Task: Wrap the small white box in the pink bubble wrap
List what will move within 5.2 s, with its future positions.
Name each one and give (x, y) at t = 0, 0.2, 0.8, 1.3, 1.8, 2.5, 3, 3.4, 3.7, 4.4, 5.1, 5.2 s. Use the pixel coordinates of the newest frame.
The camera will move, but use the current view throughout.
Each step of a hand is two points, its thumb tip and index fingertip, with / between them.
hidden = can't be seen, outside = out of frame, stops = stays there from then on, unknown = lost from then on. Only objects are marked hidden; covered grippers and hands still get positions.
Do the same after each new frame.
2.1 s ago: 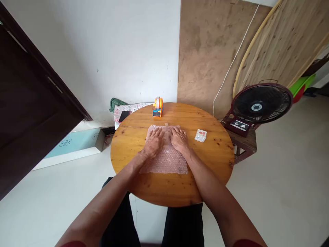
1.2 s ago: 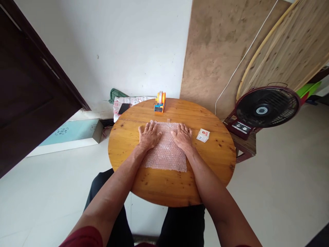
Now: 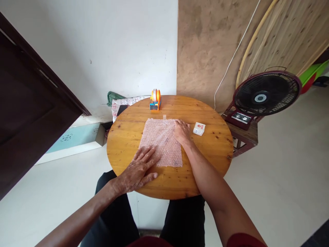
small white box with red print: (199, 129) (199, 129) (199, 129) (199, 129) (199, 129) (145, 147) (167, 132) (166, 134) (164, 136) (160, 136) stops
left hand: (157, 176)/(162, 156) (157, 157)/(161, 151) (174, 158)/(173, 140) (174, 158)/(173, 140) (174, 158)/(173, 140) (172, 150)/(170, 137) (174, 157)/(174, 139) (149, 137)/(154, 134) (149, 138)/(155, 135) (151, 138)/(156, 131) stops
right hand: (177, 126)/(174, 121) (177, 126)/(174, 121) (177, 125)/(176, 121) (184, 120)/(182, 117) (189, 128)/(193, 116) (150, 156)/(144, 146) (166, 131)/(165, 125) (165, 136)/(165, 129) (166, 143)/(164, 134) (165, 142)/(166, 136) stops

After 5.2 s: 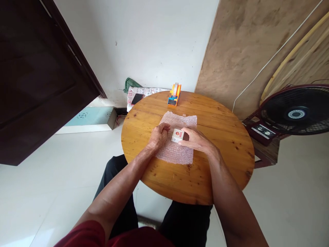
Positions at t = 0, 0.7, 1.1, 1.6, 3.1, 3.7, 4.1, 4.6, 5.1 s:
pink bubble wrap sheet: (176, 139) (176, 141) (177, 141) (176, 139) (174, 137) (177, 137) (180, 131) (182, 130) (181, 133)
left hand: (165, 132)/(170, 128) (165, 132)/(170, 127) (165, 132)/(170, 127) (165, 132)/(170, 127) (163, 158)/(166, 156) (169, 150)/(170, 150) (174, 136)/(173, 136) (178, 132)/(177, 132) (177, 135)/(176, 135)
right hand: (182, 142)/(183, 138) (183, 142)/(183, 138) (182, 142)/(183, 138) (181, 142)/(183, 139) (180, 142)/(181, 135) (179, 141)/(183, 137) (182, 132)/(181, 137) (185, 133)/(185, 134) (185, 135)/(186, 137)

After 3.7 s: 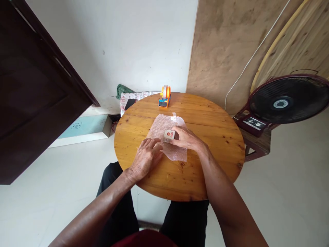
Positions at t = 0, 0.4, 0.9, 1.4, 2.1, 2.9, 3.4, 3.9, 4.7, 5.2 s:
pink bubble wrap sheet: (168, 137) (170, 131) (172, 130) (171, 133) (170, 133) (166, 134) (167, 133) (170, 132) (175, 134) (177, 133)
left hand: (161, 151)/(161, 151) (165, 137)/(164, 137) (169, 133)/(168, 133) (168, 135)/(167, 136) (167, 135)/(167, 136) (152, 131)/(150, 131) (158, 135)/(148, 132) (165, 135)/(159, 138) (169, 136)/(168, 139) (168, 142)/(170, 142)
right hand: (170, 141)/(174, 137) (172, 132)/(172, 137) (175, 132)/(176, 133) (175, 135)/(177, 136) (173, 132)/(173, 133) (170, 138)/(169, 138) (171, 138)/(169, 138) (171, 138)/(169, 137) (171, 139)/(170, 138) (181, 134)/(180, 136)

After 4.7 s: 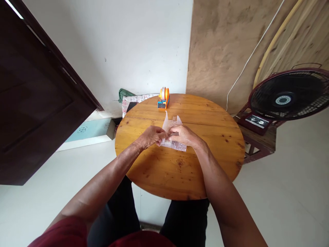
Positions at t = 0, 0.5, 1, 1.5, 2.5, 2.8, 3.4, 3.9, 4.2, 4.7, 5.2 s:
pink bubble wrap sheet: (173, 134) (175, 133) (173, 132) (170, 132) (168, 130) (166, 130) (164, 131) (166, 132) stops
left hand: (167, 136)/(166, 139) (166, 142)/(169, 142) (170, 143)/(170, 144) (171, 141)/(171, 141) (171, 141)/(174, 139) (166, 141)/(169, 138) (164, 138)/(164, 137) (170, 138)/(165, 139) (170, 139)/(166, 138) (170, 139)/(170, 130) (170, 138)/(172, 133)
right hand: (169, 139)/(168, 138) (178, 134)/(178, 135) (177, 134)/(180, 136) unknown

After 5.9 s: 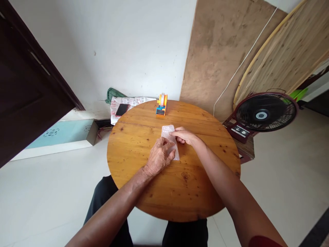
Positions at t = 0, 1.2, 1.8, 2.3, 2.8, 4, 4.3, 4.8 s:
pink bubble wrap sheet: (170, 142) (170, 140) (171, 144) (173, 148) (171, 154) (171, 157) (172, 145) (173, 142)
small white box with red print: hidden hidden hidden hidden hidden (171, 157) (172, 146) (173, 144)
left hand: (173, 150)/(175, 145) (174, 150)/(175, 146) (172, 149)/(162, 134) unknown
right hand: (168, 134)/(173, 135) (170, 133)/(169, 132) (173, 140)/(175, 139) (178, 148)/(177, 147) (177, 154)/(171, 150) (179, 166)/(171, 154) (174, 154)/(173, 140) (175, 144)/(174, 138)

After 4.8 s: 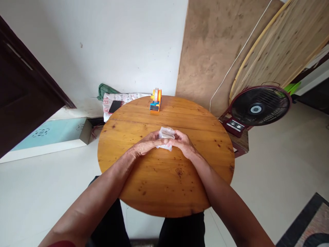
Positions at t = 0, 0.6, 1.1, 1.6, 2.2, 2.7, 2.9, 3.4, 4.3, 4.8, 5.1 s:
left hand: (169, 141)/(173, 134) (170, 148)/(173, 139) (171, 150)/(173, 141) (171, 150)/(174, 139) (170, 146)/(170, 137) (170, 145)/(169, 137) (170, 143)/(169, 135) (168, 136)/(169, 134) (161, 128)/(164, 130) stops
right hand: (168, 140)/(168, 133) (173, 135)/(172, 133) (176, 133)/(174, 135) (179, 133)/(177, 134) (172, 139)/(169, 140) (172, 138)/(168, 138) (171, 139)/(167, 139) (171, 139)/(167, 138) (165, 143)/(161, 133) (167, 143)/(169, 127) (166, 143)/(162, 133)

